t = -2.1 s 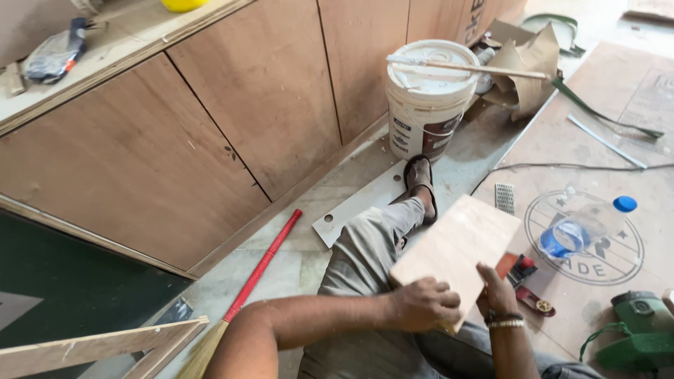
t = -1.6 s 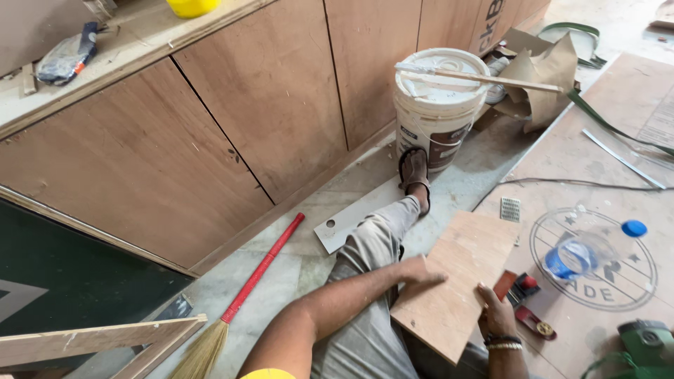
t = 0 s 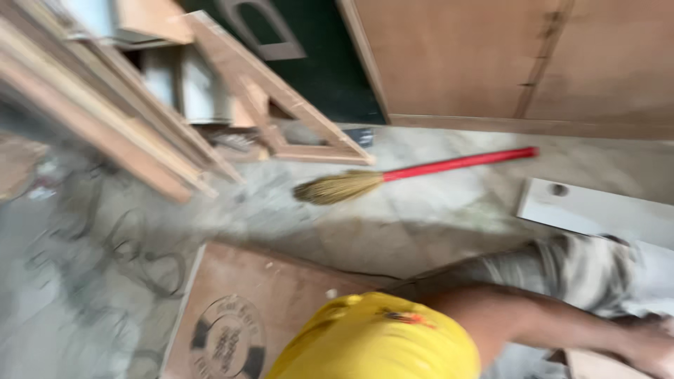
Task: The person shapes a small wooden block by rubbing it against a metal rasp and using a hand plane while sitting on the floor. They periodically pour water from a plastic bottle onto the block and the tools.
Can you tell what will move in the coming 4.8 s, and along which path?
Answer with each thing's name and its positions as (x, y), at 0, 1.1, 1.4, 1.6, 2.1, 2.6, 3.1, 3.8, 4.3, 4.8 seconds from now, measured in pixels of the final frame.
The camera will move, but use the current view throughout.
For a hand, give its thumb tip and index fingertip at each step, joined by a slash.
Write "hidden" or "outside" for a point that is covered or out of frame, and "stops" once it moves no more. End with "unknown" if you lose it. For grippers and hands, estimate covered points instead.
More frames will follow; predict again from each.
small rectangular plywood board: (602, 365) outside (665, 338) outside outside stops
perforated metal sharpening plate: hidden outside outside (667, 356) (649, 344) stops
left hand: (669, 368)/outside (606, 323)/(647, 299) (626, 318)/(646, 299) (661, 333)/(671, 303) outside outside outside outside (666, 366)/outside (650, 345)/outside
right hand: (583, 289)/(578, 278) outside outside (654, 365)/(664, 371) outside outside outside outside outside outside

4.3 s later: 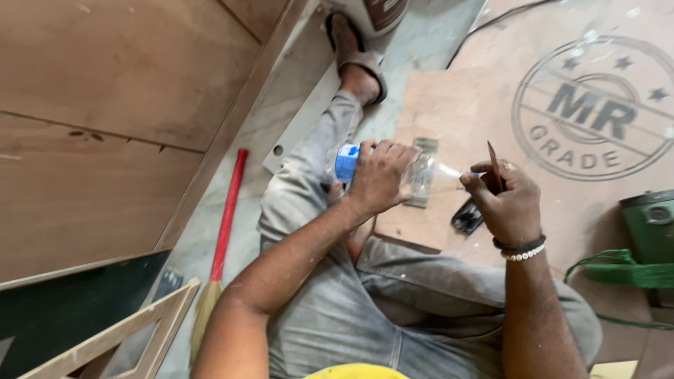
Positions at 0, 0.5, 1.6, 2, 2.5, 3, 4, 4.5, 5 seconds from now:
orange plane blade: (495, 168) (475, 168) (584, 160) (584, 172) (575, 164) (572, 159) (572, 160) (580, 174) (607, 163)
clear plastic water bottle with blue label: (395, 168) (382, 166) (357, 140) (359, 140) (359, 135) (362, 135) (365, 132) (398, 119) (580, 81)
blue bottle cap: (473, 177) (453, 173) (539, 159) (524, 163) stops
left hand: (413, 190)/(417, 151) (397, 190)/(404, 145) (373, 142)/(386, 132) (376, 142)/(386, 131) (381, 142)/(389, 131) (380, 142)/(389, 131) (381, 138)/(393, 127) (410, 138)/(395, 94) (604, 95)/(568, 64)
right hand: (467, 176)/(476, 174) (453, 179)/(458, 168) (560, 162)/(569, 145) (561, 163)/(572, 151) (557, 159)/(562, 149) (553, 159)/(556, 147) (553, 159)/(553, 150) (599, 162)/(582, 152) (634, 163)/(614, 153)

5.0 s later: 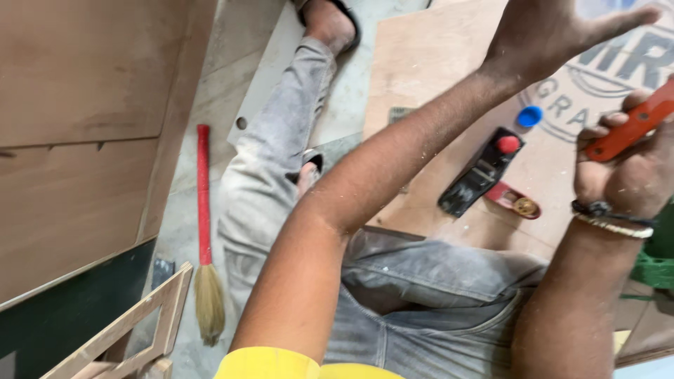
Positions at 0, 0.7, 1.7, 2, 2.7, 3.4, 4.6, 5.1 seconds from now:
orange plane blade: (635, 122) (600, 117) (434, 171) (426, 174) (417, 176) (415, 180) (422, 135) (418, 140)
clear plastic water bottle with blue label: (606, 13) (560, 67) stops
left hand: (640, 30)/outside (511, 108)/(488, 31) (403, 203)/(399, 128) (402, 198)/(400, 127) (405, 186)/(404, 126) (400, 176)/(402, 127) (402, 187)/(404, 126) (404, 187)/(405, 124)
right hand: (672, 122)/(646, 107) (633, 127)/(611, 109) (435, 182)/(432, 162) (431, 183)/(426, 167) (426, 176)/(422, 172) (423, 181)/(421, 177) (428, 147)/(427, 139) (422, 153)/(420, 143)

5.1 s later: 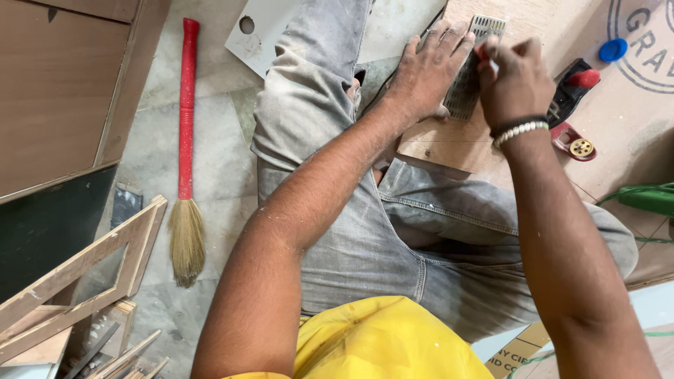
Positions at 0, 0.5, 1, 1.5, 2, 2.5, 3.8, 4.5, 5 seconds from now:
orange plane blade: (483, 55) (484, 54) (488, 50) (495, 46) (497, 41) (494, 49) (499, 48) (531, 110) (531, 105)
right hand: (484, 70)/(484, 59) (482, 71)/(486, 60) (487, 72)/(489, 61) (489, 73)/(486, 61) (490, 68)/(485, 56) (487, 76)/(481, 64) (502, 52)/(500, 47) (561, 98)/(519, 101) (544, 96)/(519, 83)

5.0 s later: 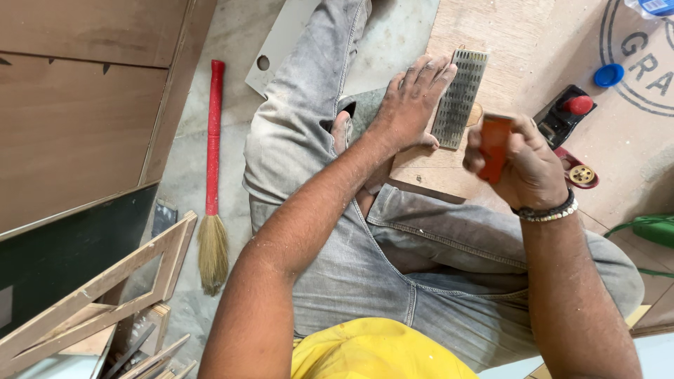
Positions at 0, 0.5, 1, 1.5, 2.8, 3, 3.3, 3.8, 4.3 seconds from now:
orange plane blade: (493, 147) (468, 126) (467, 125) hidden hidden hidden hidden hidden hidden
left hand: (435, 153)/(450, 66) (436, 141)/(450, 63) (439, 145)/(451, 65) (444, 143)/(457, 62) (444, 144)/(459, 63) (445, 145)/(458, 63) (445, 143)/(460, 62) stops
right hand: (504, 140)/(482, 125) (458, 137)/(455, 127) (464, 124)/(463, 117) (472, 112)/(471, 108) (475, 120)/(473, 117) (479, 109)/(476, 105) (475, 118)/(473, 116) stops

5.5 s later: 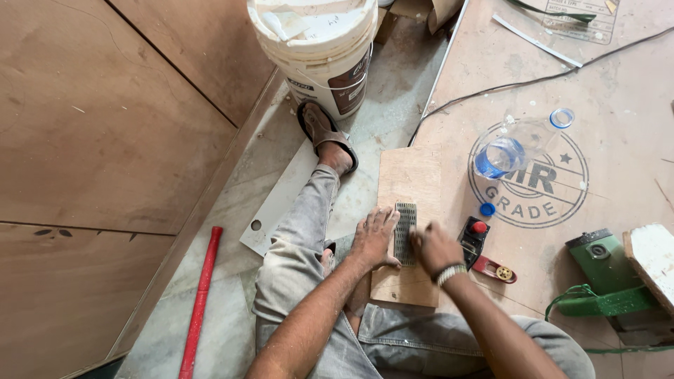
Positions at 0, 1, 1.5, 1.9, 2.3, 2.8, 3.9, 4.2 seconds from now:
right hand: (414, 238)/(413, 238) (414, 242)/(411, 240) (417, 243)/(415, 242) (417, 256)/(413, 254) (415, 246)/(415, 245) (415, 246)/(411, 244) (418, 254)/(414, 252) (419, 224)/(417, 224)

